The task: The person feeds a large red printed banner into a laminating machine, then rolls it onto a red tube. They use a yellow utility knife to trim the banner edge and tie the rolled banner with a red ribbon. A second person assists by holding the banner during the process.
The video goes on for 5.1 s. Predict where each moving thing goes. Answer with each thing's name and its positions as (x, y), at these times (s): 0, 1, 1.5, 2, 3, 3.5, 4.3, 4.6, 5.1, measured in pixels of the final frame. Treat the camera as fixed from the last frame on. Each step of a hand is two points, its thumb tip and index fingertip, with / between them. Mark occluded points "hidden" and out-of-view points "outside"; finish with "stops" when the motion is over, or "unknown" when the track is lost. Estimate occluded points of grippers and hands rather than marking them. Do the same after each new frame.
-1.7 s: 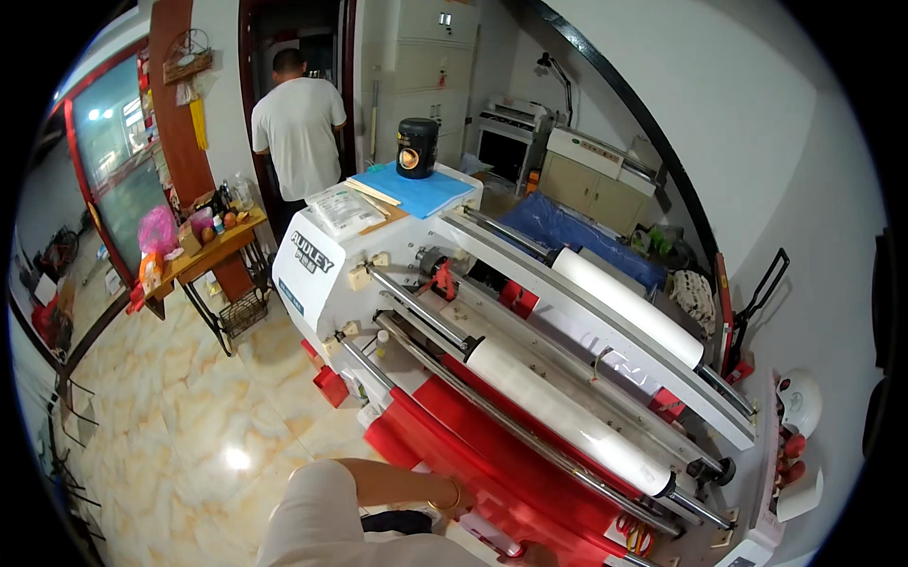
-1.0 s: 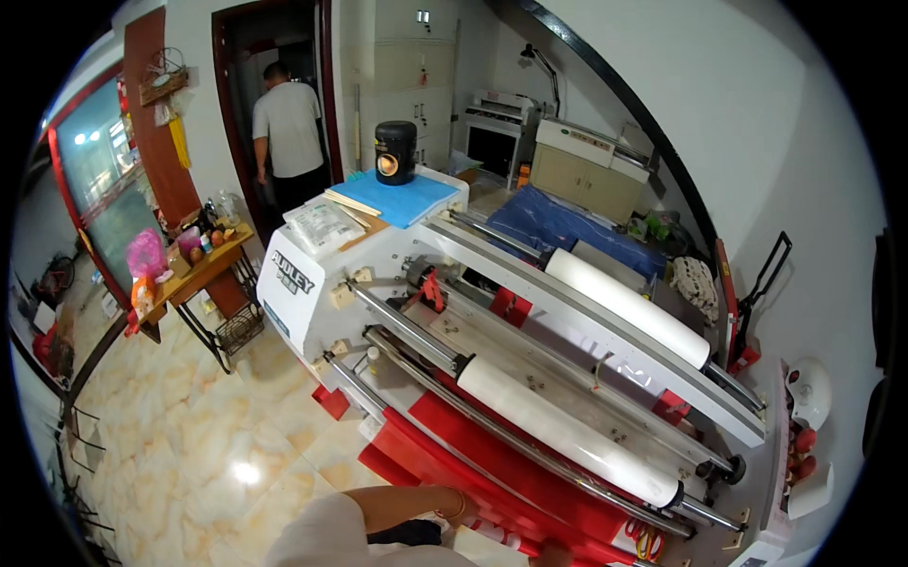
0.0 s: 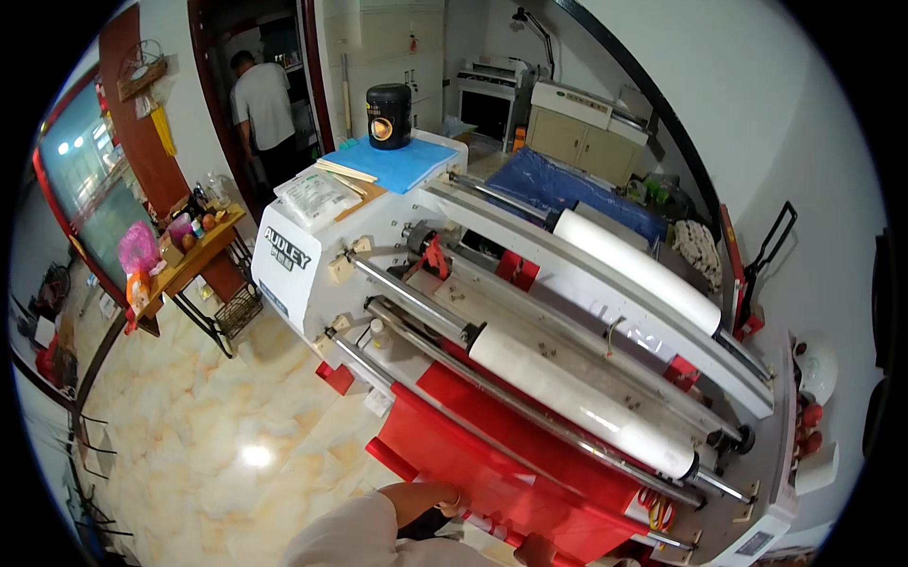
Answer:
red printed banner: (497, 479) (511, 516) (520, 494) (512, 498) (496, 502) (500, 507) (493, 503) (504, 499) (523, 495)
left hand: (450, 511)/(449, 510) (415, 518)/(429, 507) (437, 500)/(450, 487) (437, 505)/(464, 494) (417, 514)/(436, 488) (413, 514)/(431, 497) (419, 538)/(436, 523) (437, 527)/(453, 511) (457, 513)/(471, 498)
right hand: (521, 547)/(527, 540) outside unknown

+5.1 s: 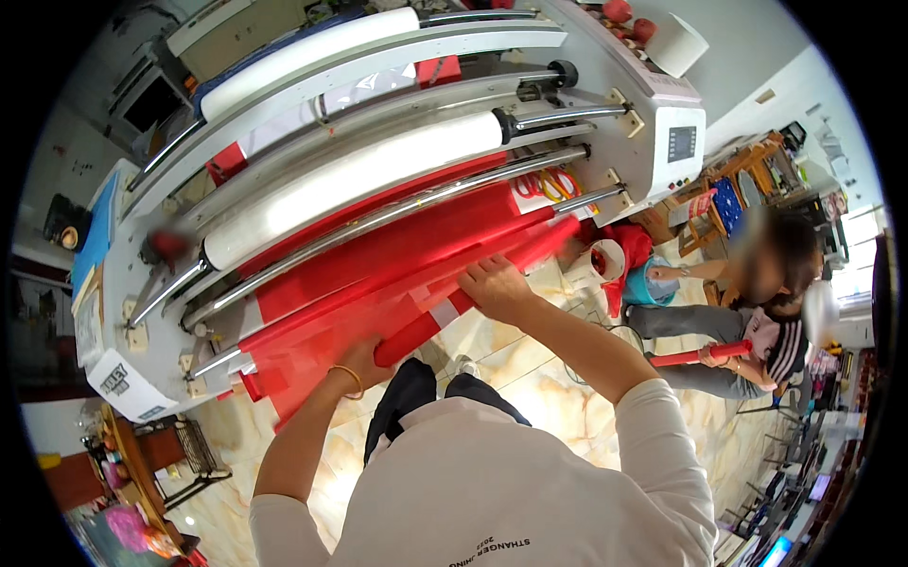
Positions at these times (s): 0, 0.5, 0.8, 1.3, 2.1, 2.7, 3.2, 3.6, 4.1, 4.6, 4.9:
red printed banner: (414, 298) (412, 295) (413, 303) (375, 319) (385, 298) (392, 290) (408, 296) (398, 307) (417, 321) (418, 324) (424, 333)
left hand: (392, 368)/(388, 345) (372, 349)/(375, 318) (392, 357)/(389, 329) (343, 368)/(333, 357) (350, 356)/(330, 348) (399, 326)/(396, 324) (411, 357)/(411, 349) (408, 364)/(409, 352) (410, 390)/(400, 367) (408, 392)/(397, 371) (402, 413)/(394, 393)
right hand: (481, 299)/(472, 286) (545, 271)/(550, 237) (508, 270)/(502, 252) (468, 310)/(469, 299) (477, 300)/(470, 289) (482, 312)/(476, 299) (489, 343)/(482, 326) (487, 337)/(481, 316) (493, 348)/(485, 330) (488, 344)/(484, 333) (494, 369)/(491, 356)

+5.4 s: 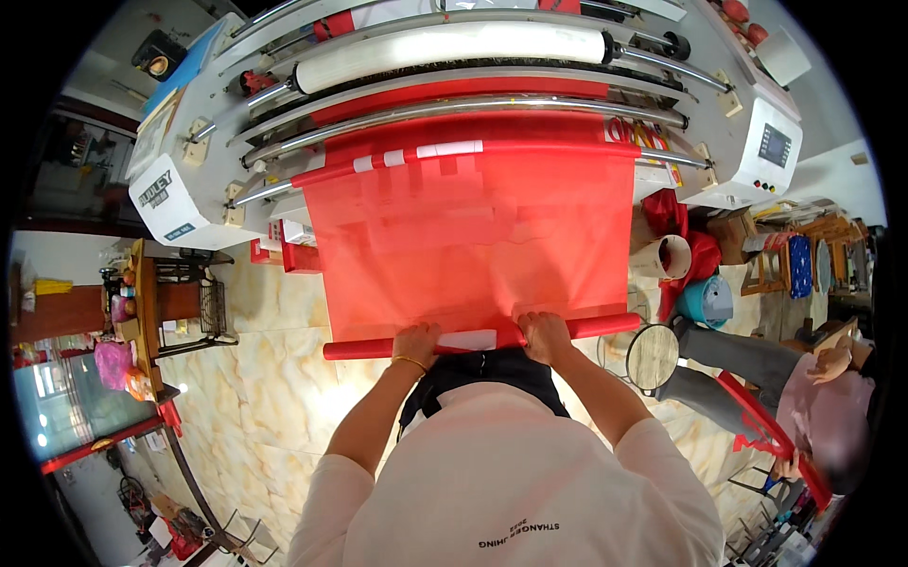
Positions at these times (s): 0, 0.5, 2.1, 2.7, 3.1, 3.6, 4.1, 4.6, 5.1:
red printed banner: (475, 252) (477, 301) (479, 414) (484, 313) (473, 294) (494, 279) (498, 280) (516, 240) (504, 222)
left hand: (434, 356)/(432, 332) (438, 397)/(434, 376) (456, 498)/(443, 496) (437, 433)/(434, 425) (450, 445)/(444, 428) (452, 399)/(455, 378) (485, 409)/(477, 386) (475, 373)/(467, 348) (457, 344)/(450, 300)
right hand: (530, 339)/(527, 329) (538, 378)/(536, 369) (546, 452)/(544, 430) (527, 436)/(524, 424) (531, 428)/(532, 416) (533, 418)/(535, 403) (558, 372)/(559, 356) (566, 339)/(563, 326) (559, 322)/(561, 301)

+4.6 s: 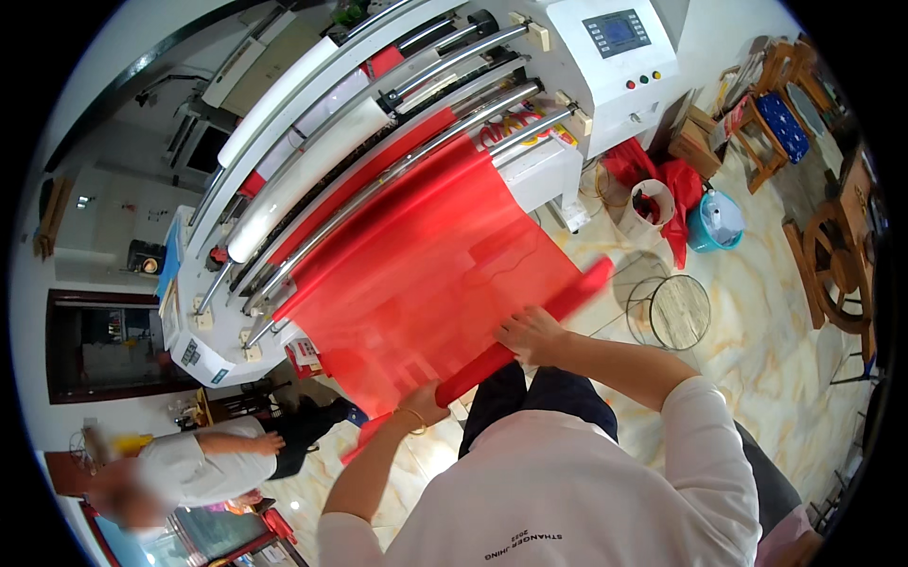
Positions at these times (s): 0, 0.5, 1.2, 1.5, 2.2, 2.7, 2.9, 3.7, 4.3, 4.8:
red printed banner: (433, 291) (417, 282) (418, 277) (421, 274) (439, 257) (432, 253) (432, 258) (409, 291) (424, 296) (424, 293)
left hand: (447, 411)/(437, 392) (423, 392)/(411, 359) (403, 368)/(402, 347) (403, 361)/(402, 344) (431, 333)/(421, 314) (422, 308)/(416, 298) (379, 299)/(382, 298) (400, 372)/(385, 353) (413, 380)/(410, 369) (422, 383)/(420, 365)
right hand: (517, 352)/(509, 343) (495, 342)/(494, 322) (484, 326)/(478, 310) (485, 320)/(483, 307) (480, 295)/(479, 287) (463, 289)/(457, 279) (472, 294)/(466, 284) (479, 323)/(475, 314) (492, 341)/(487, 331) (506, 335)/(500, 316)

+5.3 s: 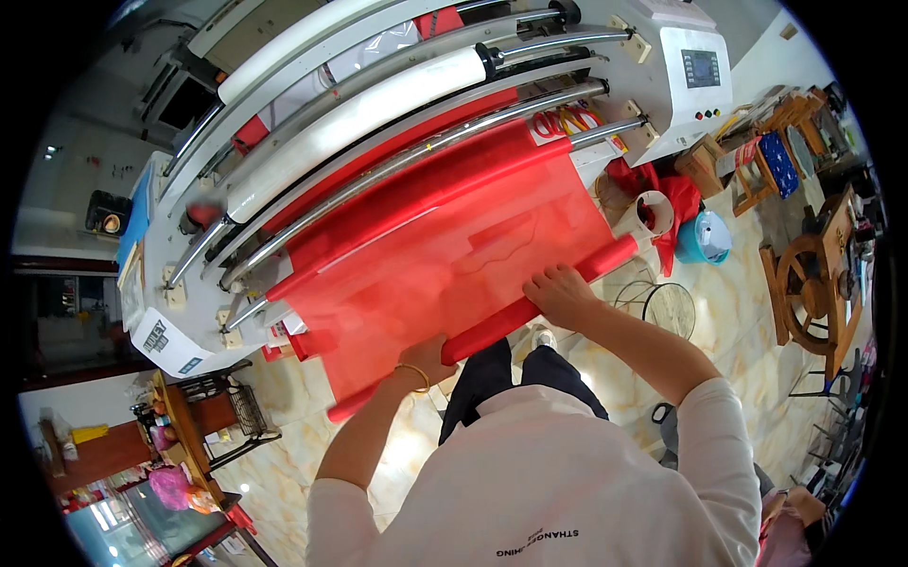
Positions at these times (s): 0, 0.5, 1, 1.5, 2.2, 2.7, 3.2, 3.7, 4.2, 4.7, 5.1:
red printed banner: (454, 276) (441, 286) (446, 278) (457, 290) (451, 315) (474, 355) (493, 390) (489, 378) (472, 305) (469, 273) (508, 301)
left hand: (452, 366)/(448, 340) (475, 358)/(467, 336) (468, 354)/(460, 333) (477, 365)/(471, 349) (507, 413)/(498, 399) (522, 476)/(513, 464) (518, 482)/(513, 473) (518, 454)/(518, 442) (514, 409)/(499, 399) (518, 358)/(507, 339) (556, 368)/(542, 348)
right hand: (550, 313)/(540, 296) (549, 306)/(544, 291) (543, 313)/(537, 299) (546, 340)/(541, 329) (564, 390)/(556, 373) (591, 439)/(588, 427) (601, 452)/(600, 442) (597, 416)/(592, 403) (600, 191)/(594, 166) (577, 151)/(575, 152) (585, 182)/(581, 165)

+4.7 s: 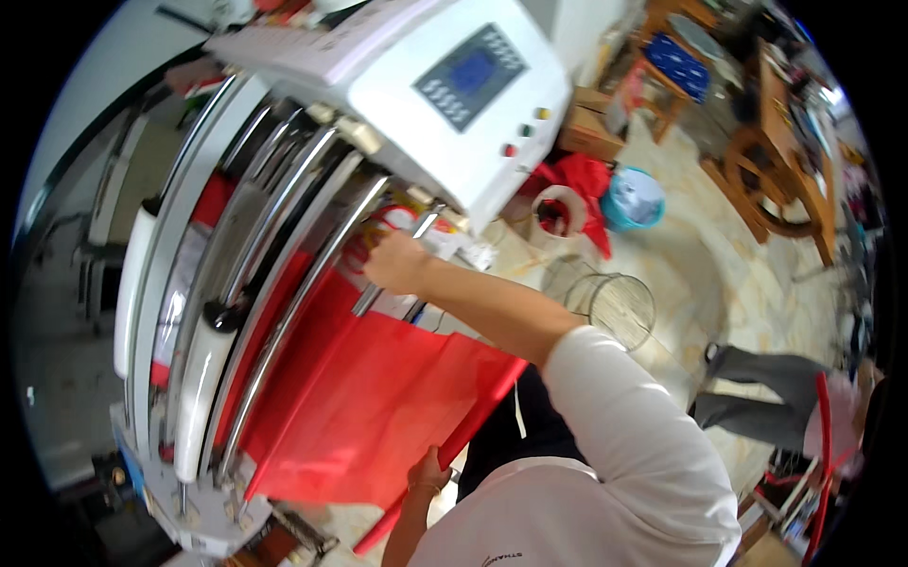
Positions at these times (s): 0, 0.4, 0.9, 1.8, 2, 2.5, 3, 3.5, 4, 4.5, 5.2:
red printed banner: (376, 411) (422, 421) (399, 445) (441, 454) (445, 457) (448, 461) (438, 460) (431, 460) (433, 461) (434, 465) (433, 477)
yellow-handled scissors: (389, 227) (389, 227) (389, 230) (535, 338) (531, 346) (519, 344) (510, 359) (505, 362) (500, 376) (498, 378) (487, 393)
left hand: (452, 466)/(438, 451) (487, 466)/(469, 451) (484, 490)/(475, 481) (516, 516)/(515, 517) (516, 520)/(515, 521) (517, 528)/(516, 532) (517, 532)/(515, 534) (518, 534)/(517, 536) (518, 535)/(517, 538) (521, 537)/(520, 540) (523, 540)/(522, 543)
right hand: (392, 276)/(393, 274) (421, 300)/(408, 283) (388, 224)/(374, 209) (546, 348)/(532, 328) (541, 354)/(529, 335) (531, 357)/(518, 334) (525, 366)/(513, 352) (518, 373)/(509, 355) (514, 389)/(506, 367) (513, 385)/(506, 371) (502, 400)/(491, 384)

